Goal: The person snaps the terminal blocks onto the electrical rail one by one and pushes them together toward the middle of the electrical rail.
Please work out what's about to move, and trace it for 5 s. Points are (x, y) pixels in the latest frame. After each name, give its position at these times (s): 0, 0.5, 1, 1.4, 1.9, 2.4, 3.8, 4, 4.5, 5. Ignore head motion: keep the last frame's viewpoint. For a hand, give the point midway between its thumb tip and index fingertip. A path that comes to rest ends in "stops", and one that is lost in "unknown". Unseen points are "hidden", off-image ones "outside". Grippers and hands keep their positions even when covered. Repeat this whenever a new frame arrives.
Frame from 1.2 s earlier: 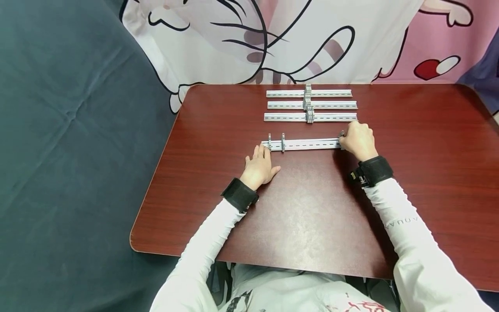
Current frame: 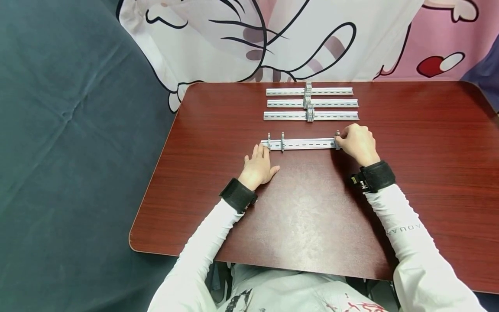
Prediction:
gray terminal block: (338, 140) (330, 140) (322, 140) (319, 140) stops
right hand: (333, 140) (326, 142) (318, 141) (314, 140) (310, 140) (330, 139) (278, 146) stops

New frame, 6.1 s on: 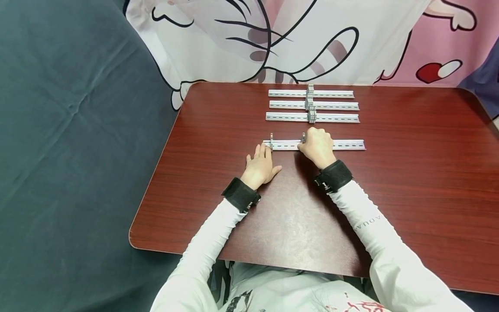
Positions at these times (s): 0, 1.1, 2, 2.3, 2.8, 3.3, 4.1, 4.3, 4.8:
gray terminal block: (303, 139) (316, 139) (320, 139) stops
right hand: (298, 146) (312, 146) (316, 146) (315, 145) (282, 147) (265, 148) (266, 147) (268, 148) (271, 147)

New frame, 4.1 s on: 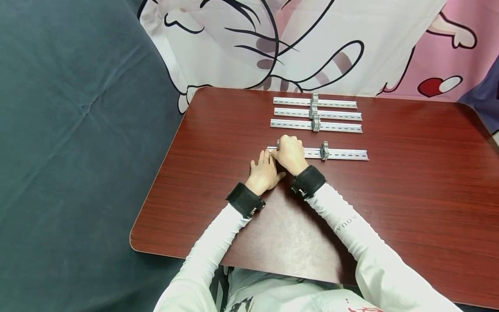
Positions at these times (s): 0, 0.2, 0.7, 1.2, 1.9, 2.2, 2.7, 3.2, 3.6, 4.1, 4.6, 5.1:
gray terminal block: (278, 146) (281, 145) (284, 146) (288, 145) (301, 147) (306, 147) (310, 147) (314, 147) (318, 147) stops
right hand: (271, 152) (273, 153) (276, 153) (282, 153) (297, 153) (302, 153) (306, 153) (311, 153) (315, 152) (319, 154) (318, 156) (333, 155)

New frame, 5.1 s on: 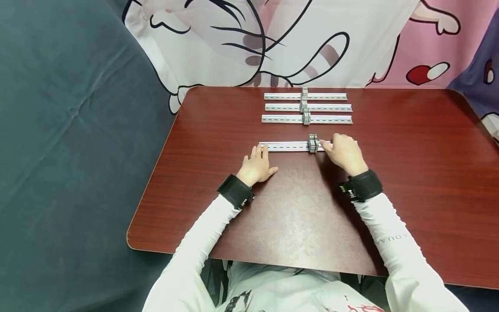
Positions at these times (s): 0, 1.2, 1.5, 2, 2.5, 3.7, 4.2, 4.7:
gray terminal block: (316, 143) (314, 139) (312, 137) (313, 133) (313, 131) stops
gray terminal block: (313, 143) (312, 139) (310, 137) (311, 133) (311, 131) stops
gray terminal block: (310, 143) (309, 138) (308, 137) (308, 133) (308, 131) stops
slotted silver electrical rail: (308, 146) (307, 141) (306, 139) (307, 136) (307, 134) stops
right hand: (322, 147) (330, 149) (330, 147) (330, 144) (330, 142) (330, 140) stops

